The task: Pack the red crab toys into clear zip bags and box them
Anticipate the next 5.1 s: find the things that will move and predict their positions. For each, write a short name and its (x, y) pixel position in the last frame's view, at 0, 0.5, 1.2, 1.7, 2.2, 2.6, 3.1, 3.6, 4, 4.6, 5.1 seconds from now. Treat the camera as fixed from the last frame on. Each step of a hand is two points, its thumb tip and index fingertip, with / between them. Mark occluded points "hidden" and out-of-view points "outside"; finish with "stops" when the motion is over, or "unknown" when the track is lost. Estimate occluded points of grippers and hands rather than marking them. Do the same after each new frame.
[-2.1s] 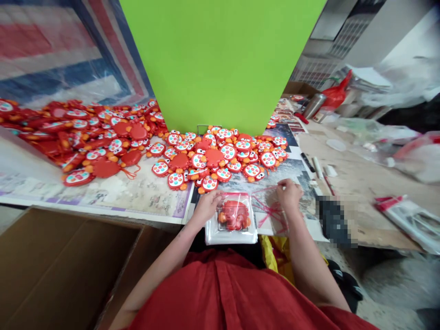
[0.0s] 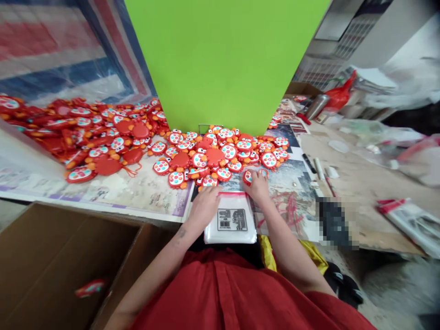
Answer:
red crab toy: (250, 177) (265, 180) (234, 191) (234, 201) (232, 216) (230, 213) (231, 217) (229, 214) (232, 216) (229, 215) (230, 212)
left hand: (218, 195)/(221, 190) (231, 200)/(230, 198) (233, 201)/(233, 197) (233, 198)/(231, 197) (233, 202)/(230, 203) (223, 192)/(218, 184) (225, 196)/(230, 196) (219, 196)/(225, 195) (225, 197)/(232, 194) (223, 199)/(226, 197) (222, 197)/(222, 193)
right hand: (245, 183)/(248, 171) (266, 182)/(269, 175) (236, 186)/(232, 184) (246, 191)/(241, 187) (246, 189)/(242, 184) (249, 188)/(246, 183) (228, 192)/(220, 184) (268, 185)/(265, 184) (231, 188)/(234, 188) (293, 193)/(292, 186) (248, 197)/(246, 195)

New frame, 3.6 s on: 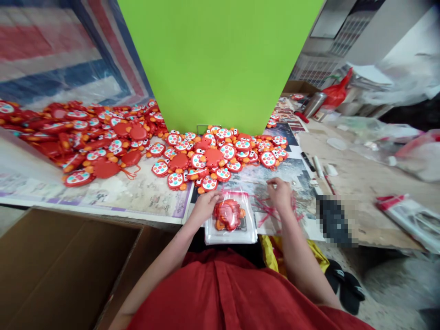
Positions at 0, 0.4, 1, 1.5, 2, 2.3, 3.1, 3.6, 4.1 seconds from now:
red crab toy: (228, 214) (231, 216) (229, 216) (230, 213) (230, 214) (142, 199) hidden hidden hidden
clear zip bag: (230, 212) (231, 213) (229, 213) (230, 212) (230, 212) (143, 199) hidden hidden hidden
red crab toy: (223, 174) (223, 174) (223, 174) (223, 174) (223, 174) (223, 174) (250, 180) (256, 187) (245, 184)
left hand: (218, 197)/(224, 195) (224, 197)/(231, 194) (223, 199)/(225, 197) (221, 197)/(222, 194) (217, 198)/(219, 202) (126, 196)/(128, 187) (230, 200)/(227, 196) (232, 199)/(229, 196) (233, 201)/(237, 199)
right hand: (267, 184)/(264, 183) (231, 188)/(233, 187) (293, 191)/(291, 184) (247, 197)/(245, 194) (252, 198)/(247, 200) (232, 185)/(230, 181) (252, 187)/(253, 174) (260, 194)/(259, 180) (249, 188)/(249, 175)

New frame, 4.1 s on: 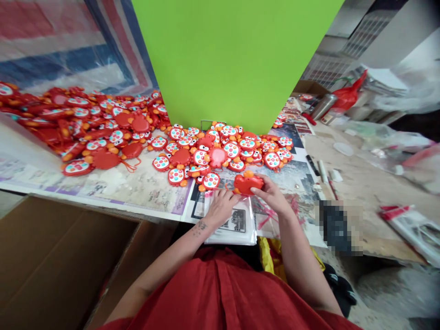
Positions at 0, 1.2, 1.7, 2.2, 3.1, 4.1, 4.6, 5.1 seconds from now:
red crab toy: (248, 184) (230, 217) (231, 216) (232, 217) (231, 216) (231, 215) hidden hidden
red crab toy: (272, 160) (272, 160) (272, 160) (272, 160) (272, 160) (272, 160) (272, 161) (263, 178)
left hand: (234, 201)/(238, 199) (223, 190)/(221, 186) (222, 194)/(223, 197) (225, 195)/(229, 192) (224, 196)/(226, 195) (221, 195)/(222, 198) unknown
right hand: (253, 189)/(253, 176) (247, 192)/(243, 186) (236, 193)/(229, 190) (228, 193)/(223, 186) (295, 195)/(292, 188) (258, 200)/(251, 202) (266, 161)/(276, 152) (259, 179)/(260, 174)

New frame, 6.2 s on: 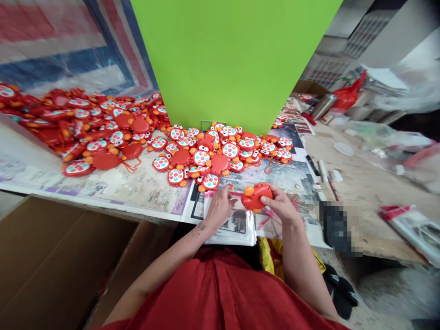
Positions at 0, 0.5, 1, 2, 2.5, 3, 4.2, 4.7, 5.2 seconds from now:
red crab toy: (257, 196) (244, 189) (234, 196) (231, 203) (235, 207) (231, 218) (231, 214) (231, 213) (232, 220)
left hand: (235, 199)/(232, 188) (237, 204)/(239, 203) (235, 198)/(236, 200) (231, 207)/(228, 206) (234, 207)/(233, 207) (227, 196)/(224, 187) (222, 194)/(219, 195) (220, 192)/(218, 190) (228, 196)/(231, 190)
right hand: (261, 199)/(259, 188) (246, 187)/(245, 175) (249, 185)/(246, 192) (245, 204)/(241, 193) (249, 199)/(249, 197) (252, 195)/(254, 194) (243, 196)/(237, 202) (250, 190)/(241, 195) (230, 194)/(225, 181)

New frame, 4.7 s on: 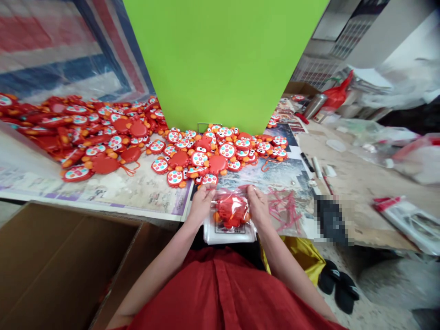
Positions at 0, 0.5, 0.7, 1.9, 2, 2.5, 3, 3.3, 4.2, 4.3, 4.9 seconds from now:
red crab toy: (231, 211) (232, 216) (231, 217) (231, 210) (230, 209) (222, 209) outside (74, 312) hidden hidden hidden
clear zip bag: (231, 208) (232, 212) (231, 212) (230, 206) (230, 207) (222, 210) outside (74, 312) hidden hidden hidden
red crab toy: (209, 181) (209, 181) (209, 181) (209, 181) (209, 181) (209, 181) (209, 183) (207, 182) (252, 186) (255, 188) (264, 196)
left hand: (219, 190)/(217, 189) (227, 194)/(230, 189) (224, 195)/(230, 196) (223, 194)/(221, 192) (221, 193)/(221, 190) (210, 191)/(211, 196) (51, 228)/(9, 207) (227, 236)/(233, 220) (231, 199)/(229, 196) (231, 200)/(229, 199) (234, 200)/(230, 195)
right hand: (248, 187)/(239, 192) (229, 191)/(223, 179) (226, 191)/(218, 182) (243, 194)/(240, 191) (244, 194)/(241, 190) (244, 196)/(236, 197) (206, 188)/(205, 181) (202, 192)/(204, 177) (255, 191)/(255, 182) (260, 190)/(259, 183) (269, 194)/(266, 187)

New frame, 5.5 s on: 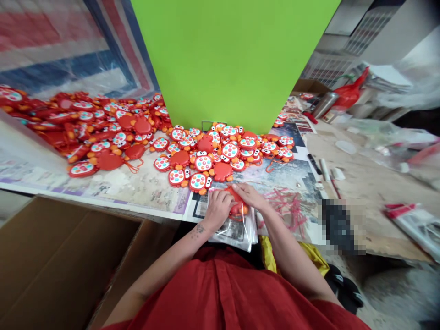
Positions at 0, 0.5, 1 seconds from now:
red crab toy: (236, 202) (236, 200) (233, 217)
left hand: (235, 202)/(232, 202) (234, 200)/(234, 202) (224, 193)/(220, 181)
right hand: (233, 185)/(228, 194) (249, 195)/(244, 189) (251, 191)/(248, 184)

